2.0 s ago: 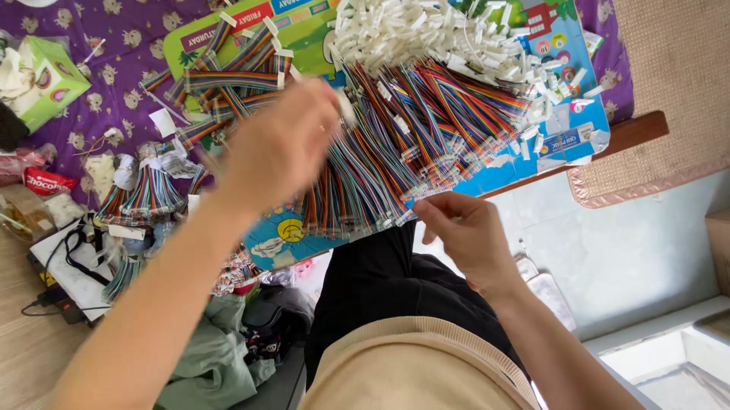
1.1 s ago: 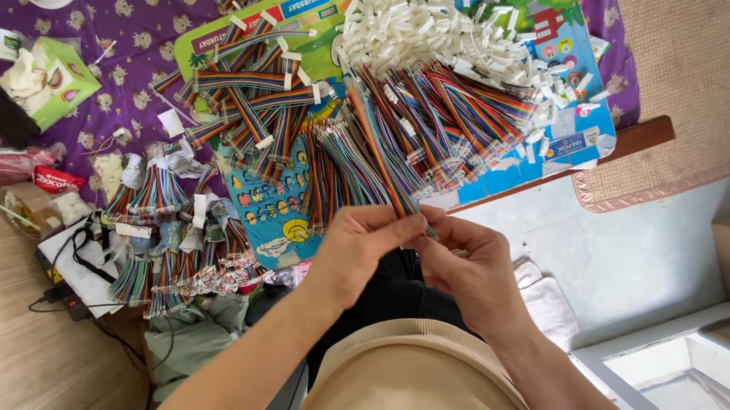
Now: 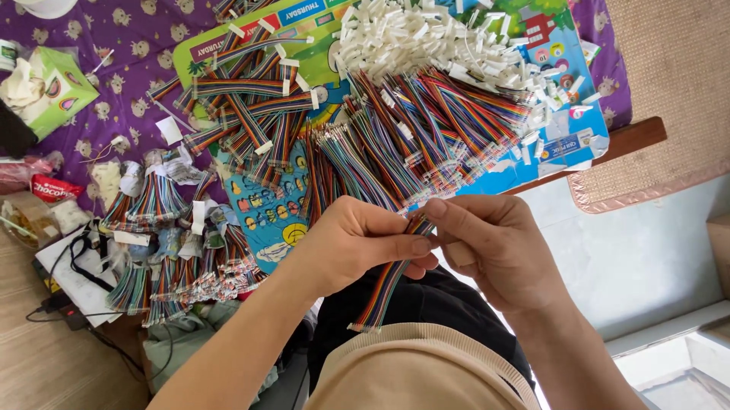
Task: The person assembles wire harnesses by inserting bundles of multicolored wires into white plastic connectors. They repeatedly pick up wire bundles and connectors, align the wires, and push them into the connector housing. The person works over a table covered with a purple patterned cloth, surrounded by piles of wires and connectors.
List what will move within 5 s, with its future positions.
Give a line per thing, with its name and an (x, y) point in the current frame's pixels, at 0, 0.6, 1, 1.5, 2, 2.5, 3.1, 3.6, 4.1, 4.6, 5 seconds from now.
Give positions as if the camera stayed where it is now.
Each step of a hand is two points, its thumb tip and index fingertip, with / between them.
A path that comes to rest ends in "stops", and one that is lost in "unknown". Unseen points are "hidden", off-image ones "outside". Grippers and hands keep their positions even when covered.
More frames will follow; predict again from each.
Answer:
rainbow ribbon cable: (390, 273) (389, 276) (388, 281) (378, 277) (374, 264) (371, 285) (356, 282) (346, 278) (350, 273) stops
handful of white plastic connectors: hidden hidden hidden hidden (460, 253) (467, 281) (490, 286) (481, 272) (472, 260) (469, 258) (466, 257)
white plastic connector: hidden hidden hidden hidden (442, 228) (423, 250) (432, 264) (426, 261) (427, 261) (425, 265) (422, 254)
left hand: (426, 246)/(422, 258) (423, 251)/(429, 256) (425, 250)/(424, 263) (429, 239)/(436, 245) (414, 233)/(421, 235) (423, 275)/(426, 276) (413, 283)/(414, 288) (411, 278)/(401, 290) (414, 270)/(404, 283) (410, 278)/(402, 291) (415, 262)/(410, 283)
right hand: (433, 205)/(441, 240) (434, 205)/(445, 236) (434, 205)/(455, 253) (436, 210)/(414, 221) (453, 220)/(420, 200) (426, 251)/(412, 235) (443, 268)/(426, 248) (434, 263)/(423, 253) (427, 262)/(429, 264) (431, 268)/(428, 264) (423, 255)/(423, 252)

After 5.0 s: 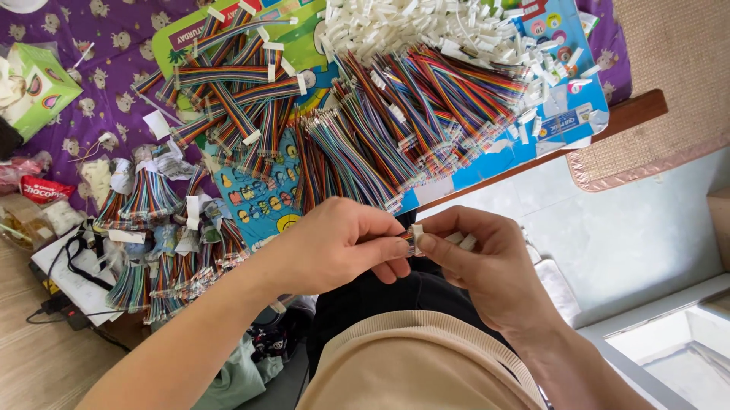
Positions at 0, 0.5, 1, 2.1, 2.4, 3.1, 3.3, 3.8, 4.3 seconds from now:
rainbow ribbon cable: hidden hidden hidden (381, 155) (401, 161) (406, 163) (393, 160) (375, 196) (395, 259)
handful of white plastic connectors: (463, 240) (451, 244) (452, 241) hidden hidden hidden hidden (457, 259) (478, 238)
left hand: (410, 248)/(405, 269) (395, 247)/(379, 270) (395, 244)/(384, 265) (392, 200)/(399, 204) (412, 196)/(418, 181) (342, 157)/(375, 157) (416, 220)/(439, 200) (357, 140)/(375, 137) (434, 232)/(441, 240)
right hand: (419, 241)/(419, 238) (407, 245)/(409, 246) (410, 237)/(413, 234) (418, 188)/(414, 194) (420, 224)/(422, 233) (430, 230)/(441, 242) (417, 231)/(416, 235) (414, 256)/(423, 270) (451, 184)/(423, 226)

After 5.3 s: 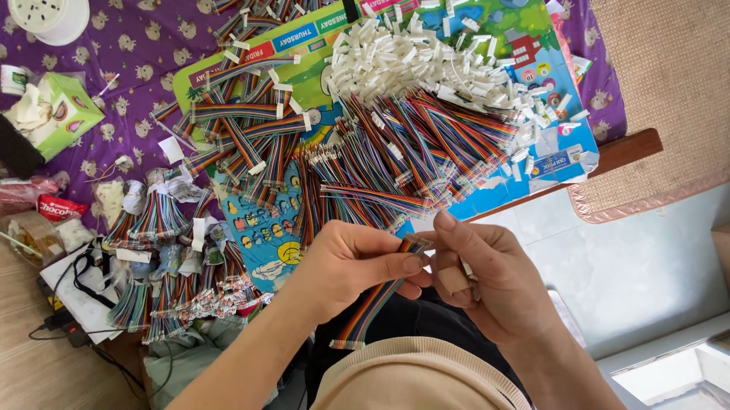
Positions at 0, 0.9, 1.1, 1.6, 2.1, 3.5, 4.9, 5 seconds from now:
rainbow ribbon cable: (378, 293) (366, 289) (368, 297) (360, 296) (352, 297) (346, 297) stops
white plastic connector: hidden hidden (430, 241) (419, 273) (427, 282) (423, 287) (420, 300) (420, 299)
left hand: (419, 262)/(428, 268) (409, 255)/(416, 259) (408, 277)/(418, 279) (410, 287)/(410, 300) (411, 296)/(406, 309) (409, 302)/(396, 314) (401, 311)/(394, 322) (401, 308)/(392, 321)
right hand: (443, 216)/(413, 254) (436, 227)/(397, 219) (438, 247)/(415, 222) (422, 277)/(410, 271) (435, 286)/(426, 274) (428, 289)/(419, 284) (426, 305)/(414, 294) (428, 302)/(414, 294)

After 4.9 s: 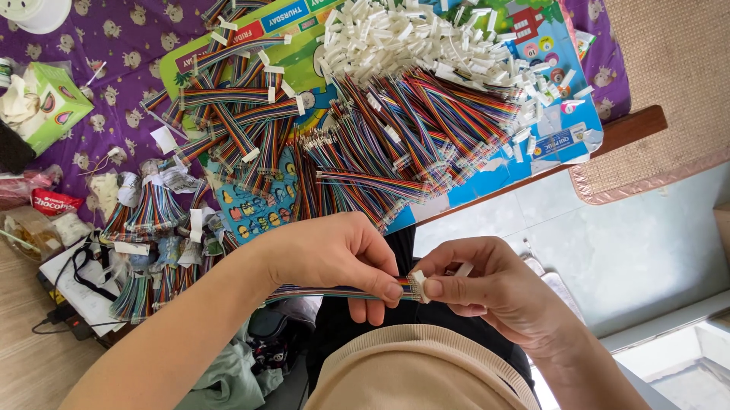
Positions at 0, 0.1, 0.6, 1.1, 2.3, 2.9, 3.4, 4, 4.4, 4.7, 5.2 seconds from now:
rainbow ribbon cable: (340, 289) (340, 289) (333, 290) (334, 287) (339, 284) (344, 283) (347, 273) (336, 277) (338, 274) (340, 273) (341, 267)
handful of white plastic connectors: (463, 271) (463, 271) (459, 271) (461, 267) (454, 272) (456, 270) (453, 263) (449, 261) (450, 261) (450, 261) (446, 255)
white plastic connector: (420, 286) (420, 284) (414, 285) (411, 274) (408, 269) (411, 266) (408, 258) (397, 264) (399, 260) (399, 259) (398, 253)
left hand: (400, 297)/(393, 308) (400, 294)/(392, 307) (398, 292)/(392, 304) (397, 287)/(390, 299) (399, 281)/(388, 296) (397, 272)/(384, 295) (394, 268)/(376, 291) (375, 258)/(370, 281) (384, 255)/(370, 283) (383, 255)/(361, 280) (390, 254)/(367, 277)
right hand: (426, 290)/(413, 280) (428, 287)/(414, 279) (426, 288)/(415, 276) (418, 277)/(413, 271) (407, 274)/(408, 275) (409, 270)/(409, 269) (410, 263)/(410, 256) (405, 268)/(400, 261) stops

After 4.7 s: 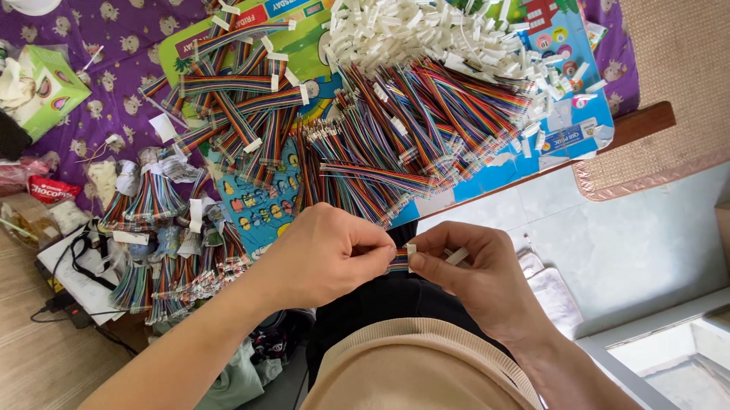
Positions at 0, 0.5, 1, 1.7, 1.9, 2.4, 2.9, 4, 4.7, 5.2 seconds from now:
rainbow ribbon cable: (348, 269) (349, 263) (343, 255) (217, 106) stops
rainbow ribbon cable: (374, 175) (374, 175) (374, 175) (395, 172) (374, 174) (394, 167) (403, 180) (382, 190) (383, 278) (377, 277)
handful of white plastic connectors: (457, 256) (454, 250) (446, 239) hidden hidden hidden hidden hidden hidden hidden
white plastic connector: (411, 256) (410, 251) (402, 242) (264, 80) stops
left hand: (390, 250)/(367, 275) (397, 249)/(374, 272) (391, 243)/(395, 252) (376, 201)/(391, 172) (395, 201)/(403, 191) (416, 225)/(426, 211) (407, 207)/(422, 194) (375, 168)/(391, 165) (426, 251)/(427, 262) (417, 248)/(420, 256)
right hand: (408, 259)/(409, 256) (409, 258)/(412, 254) (401, 249)/(401, 241) (416, 213)/(414, 222) (404, 210)/(402, 240) (405, 241)/(400, 257) (413, 249)/(395, 257) (410, 263)/(392, 267) (419, 207)/(405, 221) (421, 228)/(412, 217)

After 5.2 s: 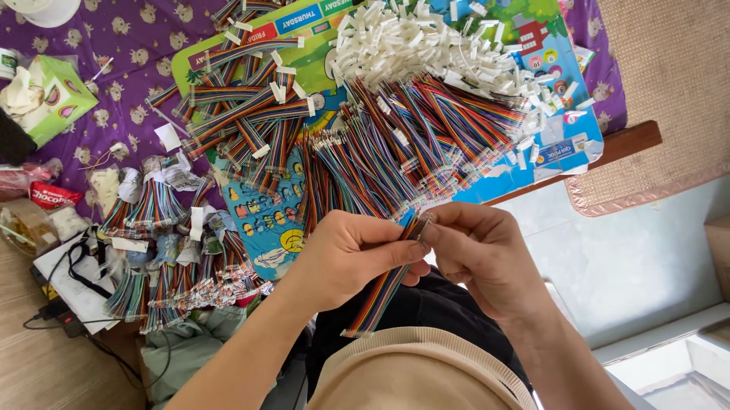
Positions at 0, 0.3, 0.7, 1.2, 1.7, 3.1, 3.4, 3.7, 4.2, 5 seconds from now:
rainbow ribbon cable: (387, 278) (387, 284) (390, 285) (391, 290) (385, 292) (364, 293) (365, 288) (367, 277) (365, 273) (360, 305)
handful of white plastic connectors: hidden (469, 244) hidden hidden hidden hidden (452, 269) (458, 277) (461, 272) (480, 295)
white plastic connector: hidden hidden hidden hidden hidden hidden hidden (438, 241) (436, 235) (427, 268)
left hand: (424, 251)/(427, 260) (426, 260)/(431, 266) (427, 263)/(431, 270) (429, 273)/(430, 277) (418, 268)/(421, 270) (422, 256)/(428, 261) (417, 255)/(422, 258) (411, 250)/(417, 249) (402, 245)/(407, 243) (416, 299)/(417, 302)
right hand: (427, 234)/(418, 223) (414, 244)/(417, 235) (426, 237)/(411, 231) (424, 221)/(411, 235) (431, 215)/(415, 237) (421, 224)/(411, 231) (444, 220)/(409, 219) (442, 244)/(416, 220) (444, 242)/(411, 207) (432, 281)/(418, 264)

